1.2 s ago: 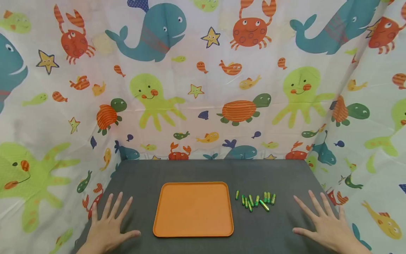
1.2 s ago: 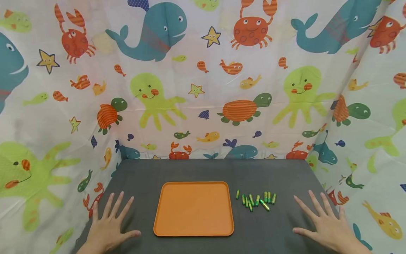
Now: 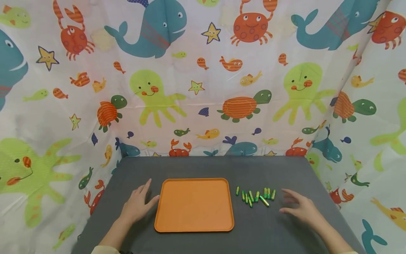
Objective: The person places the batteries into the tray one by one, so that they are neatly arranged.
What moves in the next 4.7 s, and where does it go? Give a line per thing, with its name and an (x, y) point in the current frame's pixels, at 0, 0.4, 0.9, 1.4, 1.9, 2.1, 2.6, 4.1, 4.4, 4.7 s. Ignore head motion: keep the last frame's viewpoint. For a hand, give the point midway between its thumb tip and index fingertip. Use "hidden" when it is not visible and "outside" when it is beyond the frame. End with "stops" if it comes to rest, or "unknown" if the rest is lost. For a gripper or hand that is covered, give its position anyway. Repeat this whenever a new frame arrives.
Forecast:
green and yellow battery: (273, 195) (273, 195) (273, 195) (273, 195) (273, 197) (274, 196) (274, 191) (235, 179) (228, 180) (220, 181)
left hand: (157, 187) (166, 189) (164, 196) stops
right hand: (280, 199) (278, 196) (275, 195) (274, 196) (271, 196) (273, 195) (272, 189) (234, 179) (227, 180) (220, 181)

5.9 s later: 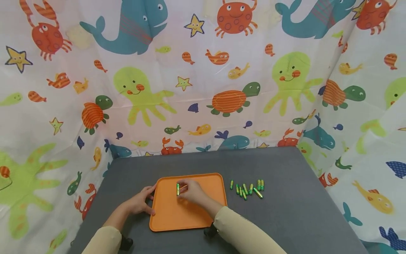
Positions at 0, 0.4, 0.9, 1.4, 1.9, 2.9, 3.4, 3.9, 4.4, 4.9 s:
green and yellow battery: (178, 189) (172, 194) (171, 196) stops
right hand: (179, 189) (173, 194) (173, 196) (175, 190) (191, 183) (223, 177) (247, 176) (263, 183) stops

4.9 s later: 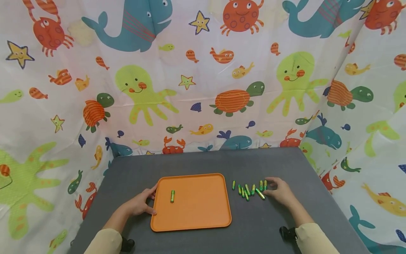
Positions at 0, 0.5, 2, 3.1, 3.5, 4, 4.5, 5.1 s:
green and yellow battery: (265, 186) (261, 181) (203, 186) (176, 195) stops
right hand: (265, 185) (260, 179) (203, 185) (178, 195) (178, 195) (183, 191) (194, 178) (219, 177)

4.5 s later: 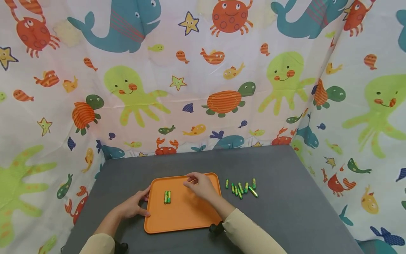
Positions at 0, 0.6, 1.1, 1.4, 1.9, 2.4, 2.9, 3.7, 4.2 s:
green and yellow battery: (254, 183) (254, 183) (254, 183) (254, 183) (254, 183) (254, 186) (255, 182) (226, 182) (208, 185)
right hand: (187, 179) (212, 177) (238, 175) (253, 177) (258, 185) (255, 185) (255, 182) (226, 182) (208, 184)

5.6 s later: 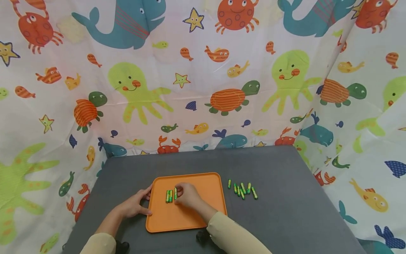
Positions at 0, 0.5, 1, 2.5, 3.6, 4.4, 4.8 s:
green and yellow battery: (254, 193) (254, 193) (254, 193) (253, 192) (252, 184) (226, 178) (215, 179)
right hand: (177, 193) (177, 193) (188, 189) (252, 190) (252, 184) (226, 178) (215, 179)

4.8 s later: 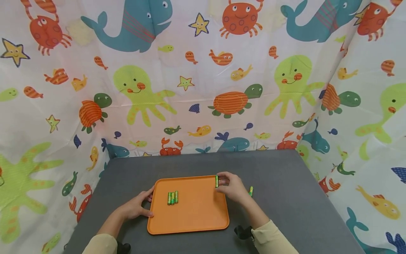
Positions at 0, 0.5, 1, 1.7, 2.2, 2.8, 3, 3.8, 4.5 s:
green and yellow battery: (217, 181) (200, 184) (188, 190) (180, 195) stops
right hand: (217, 181) (201, 184) (189, 191) (182, 196) (188, 191) (206, 181) (215, 180) (253, 184) (251, 191)

